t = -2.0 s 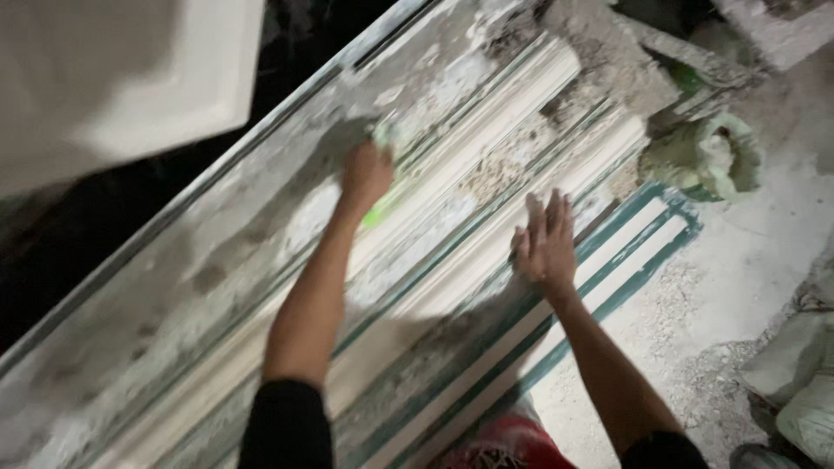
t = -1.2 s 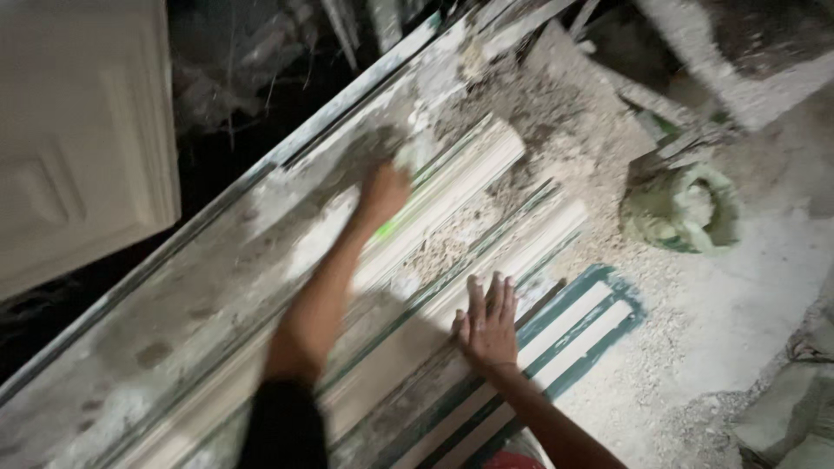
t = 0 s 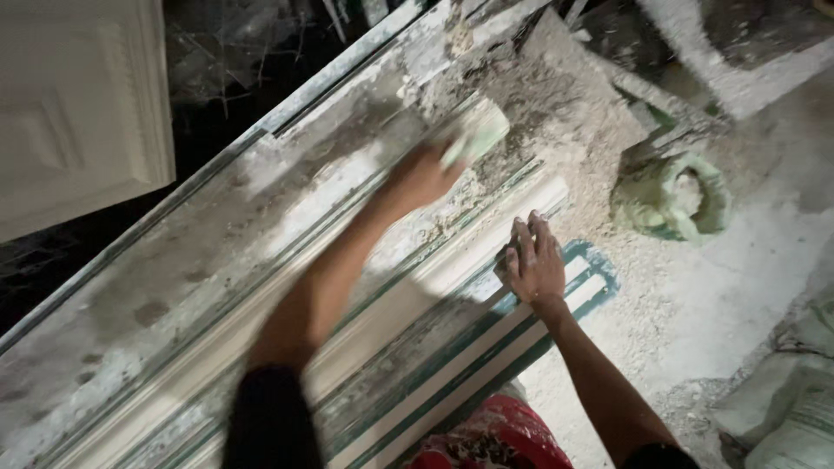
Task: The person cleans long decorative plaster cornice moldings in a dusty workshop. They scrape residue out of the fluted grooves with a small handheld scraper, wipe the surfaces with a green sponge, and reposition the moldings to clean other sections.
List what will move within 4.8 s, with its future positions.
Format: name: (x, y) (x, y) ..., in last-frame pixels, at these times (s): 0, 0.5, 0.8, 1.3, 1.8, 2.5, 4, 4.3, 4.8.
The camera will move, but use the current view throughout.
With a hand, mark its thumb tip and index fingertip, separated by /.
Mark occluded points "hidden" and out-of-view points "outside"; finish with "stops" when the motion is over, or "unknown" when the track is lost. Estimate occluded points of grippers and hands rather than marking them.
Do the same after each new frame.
green hand brush: (478, 134) (491, 215) (523, 159) (434, 216) (430, 223) (485, 233) (361, 194) (422, 126) (441, 139)
small flat scraper blade: (504, 264) (515, 260) (515, 256) (508, 258) (506, 259) (553, 264) hidden hidden hidden
left hand: (461, 163)/(457, 130) (497, 203)/(485, 190) (509, 172)/(516, 148) (442, 238)/(442, 205) (431, 239)/(441, 210) (486, 252)/(492, 223) (390, 200)/(384, 199) (449, 139)/(442, 125) (456, 112)/(449, 106)
right hand: (513, 250)/(521, 219) (533, 246)/(551, 221) (531, 247)/(550, 223) (519, 248)/(539, 222) (517, 250)/(537, 225) (561, 247)/(577, 222) (550, 242)/(569, 218) stops

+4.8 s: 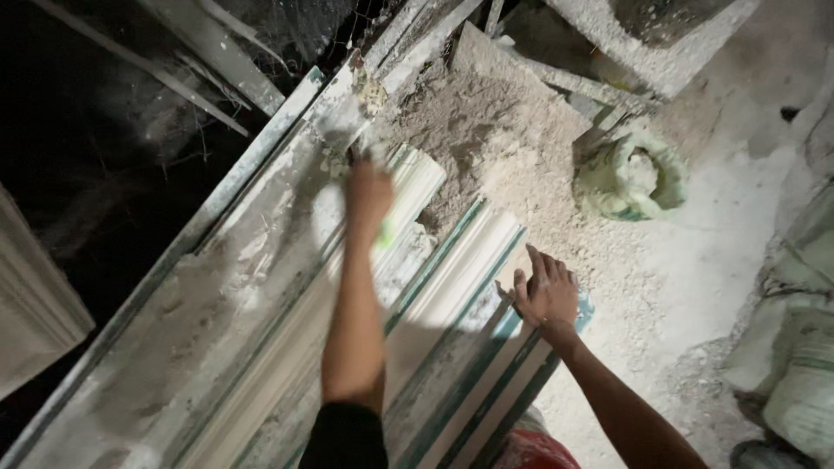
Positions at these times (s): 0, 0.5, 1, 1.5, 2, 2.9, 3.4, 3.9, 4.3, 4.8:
green hand brush: (378, 195) (460, 329) (622, 213) (493, 350) outside outside outside outside outside hidden
small flat scraper blade: hidden (521, 294) (453, 366) (384, 439) outside outside outside outside outside outside
left hand: (385, 166)/(378, 159) (462, 354)/(462, 324) (617, 239)/(604, 213) (476, 344)/(463, 319) outside outside outside outside unknown
right hand: (518, 271)/(532, 245) (537, 270)/(540, 246) (621, 286)/(599, 268) (557, 261)/(558, 276) outside outside outside outside unknown

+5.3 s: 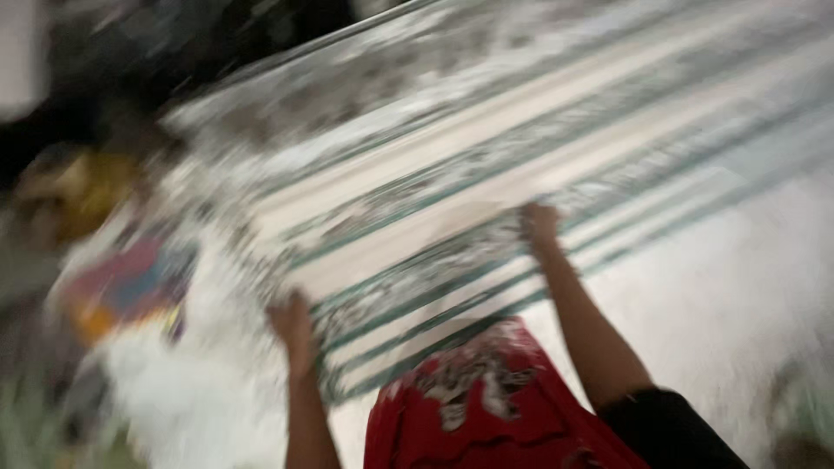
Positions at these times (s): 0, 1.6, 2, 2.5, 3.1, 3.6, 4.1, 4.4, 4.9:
small flat scraper blade: hidden hidden hidden hidden hidden hidden (506, 130) (466, 162) (421, 168)
wide cornice mold with plaster: (534, 193) (591, 157) (611, 156) (610, 189) (577, 154) (557, 153) (503, 189) stops
left hand: (300, 274)/(265, 283) (447, 219)/(463, 193) (449, 251)/(461, 220) (399, 289)/(419, 258) (411, 215)/(406, 207) (415, 207)/(403, 200) (368, 236)/(363, 238) (376, 205)/(367, 202) (358, 170)/(360, 169)
right hand: (514, 217)/(521, 216) (640, 152)/(632, 140) (698, 107)/(694, 116) (666, 160)/(671, 165) (645, 85)/(682, 83) (599, 64)/(604, 59) (509, 121)/(509, 118) (459, 157)/(455, 145) (414, 170)/(409, 163)

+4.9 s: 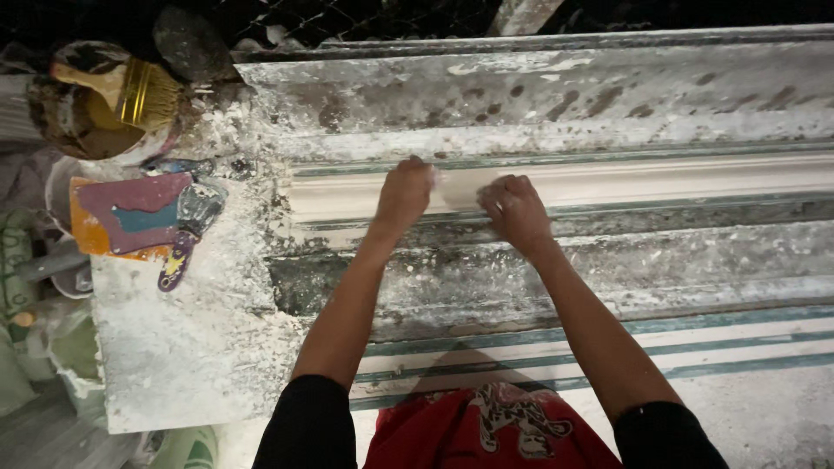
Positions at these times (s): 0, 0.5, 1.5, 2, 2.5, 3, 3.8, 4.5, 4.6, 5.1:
small flat scraper blade: (490, 202) hidden hidden hidden hidden hidden hidden hidden hidden (524, 201)
putty knife with purple and yellow handle: (188, 234) (186, 228) (437, 199) (404, 186) (441, 214) (445, 219) (467, 221) (440, 214) (442, 215) (424, 202)
left hand: (422, 174)/(425, 172) (196, 237)/(172, 212) (431, 216)/(436, 201) (387, 208)/(400, 187) (419, 233)/(436, 217) (424, 235)/(443, 222) (449, 238)/(459, 226) (410, 233)/(429, 219) (416, 231)/(435, 218) (392, 219)/(406, 203)
right hand: (482, 201)/(479, 191) (435, 180)/(438, 175) (451, 172)/(451, 171) (482, 147)/(500, 116) (493, 220)/(485, 210) (498, 217)/(483, 201) (499, 208)/(496, 206) (500, 213)/(495, 195) (499, 212)/(493, 198) (519, 189)/(520, 189)

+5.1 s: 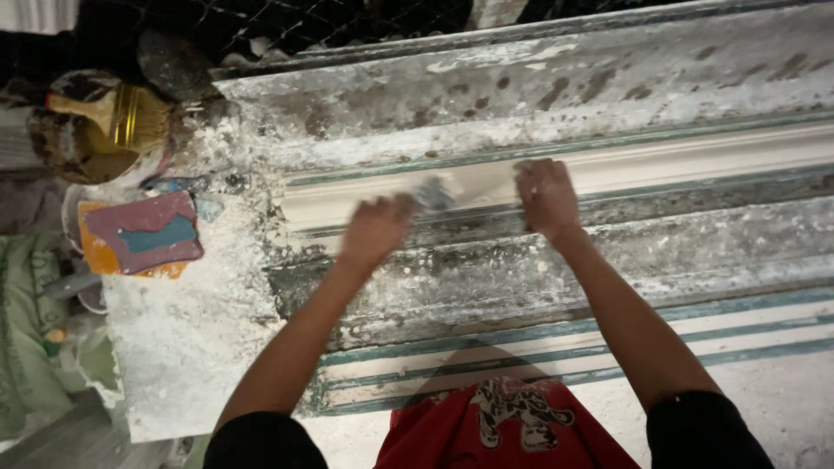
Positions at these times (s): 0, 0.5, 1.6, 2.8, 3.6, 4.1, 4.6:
wide cornice mold with plaster: (573, 175) (573, 175) (646, 171) (657, 136) (718, 145) (690, 171) (639, 149)
putty knife with purple and yellow handle: (420, 202) (255, 206) (197, 236) stops
left hand: (390, 221)/(403, 204) (250, 228)/(248, 209) (297, 191)/(231, 195) (556, 163)/(578, 141) (541, 183)/(566, 157) (506, 205)/(520, 185) (536, 147)/(535, 123)
right hand: (518, 180)/(519, 181) (434, 208)/(431, 184) (623, 168)/(615, 176) (630, 158)/(619, 151) outside outside outside

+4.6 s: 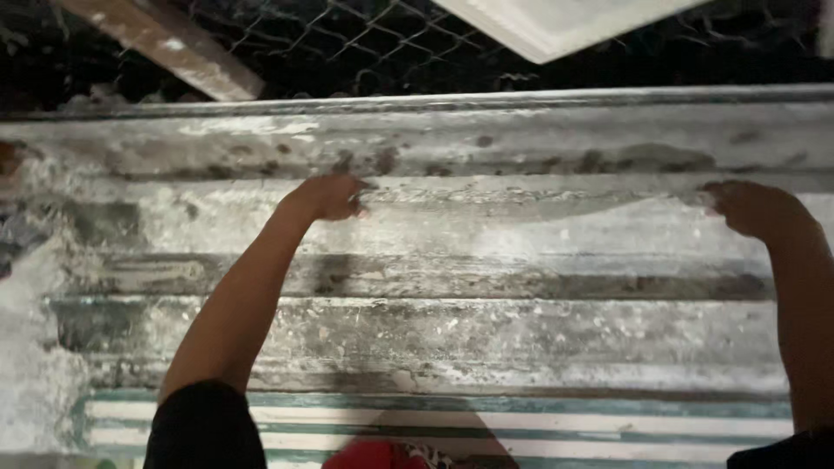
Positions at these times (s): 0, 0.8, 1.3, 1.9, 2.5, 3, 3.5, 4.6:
wide cornice mold with plaster: (482, 224) (421, 229) (367, 235) stops
teal double-groove mold with plaster: (456, 423) (456, 423) (423, 393) (441, 399) (424, 412) (467, 401) (485, 388) (424, 390)
left hand: (364, 212)/(374, 188) (352, 242)/(347, 214) (279, 436)/(282, 392) (259, 407)/(271, 386) (212, 416)/(232, 400) (220, 413)/(242, 398) (269, 355)/(258, 346) (219, 375)/(211, 357)
right hand: (718, 203)/(701, 181) (586, 238)/(595, 243) (515, 411)/(547, 405) (496, 407)/(528, 410) (478, 415)/(512, 409) (489, 407)/(512, 409) (501, 340)/(555, 344) (414, 318)/(424, 319)

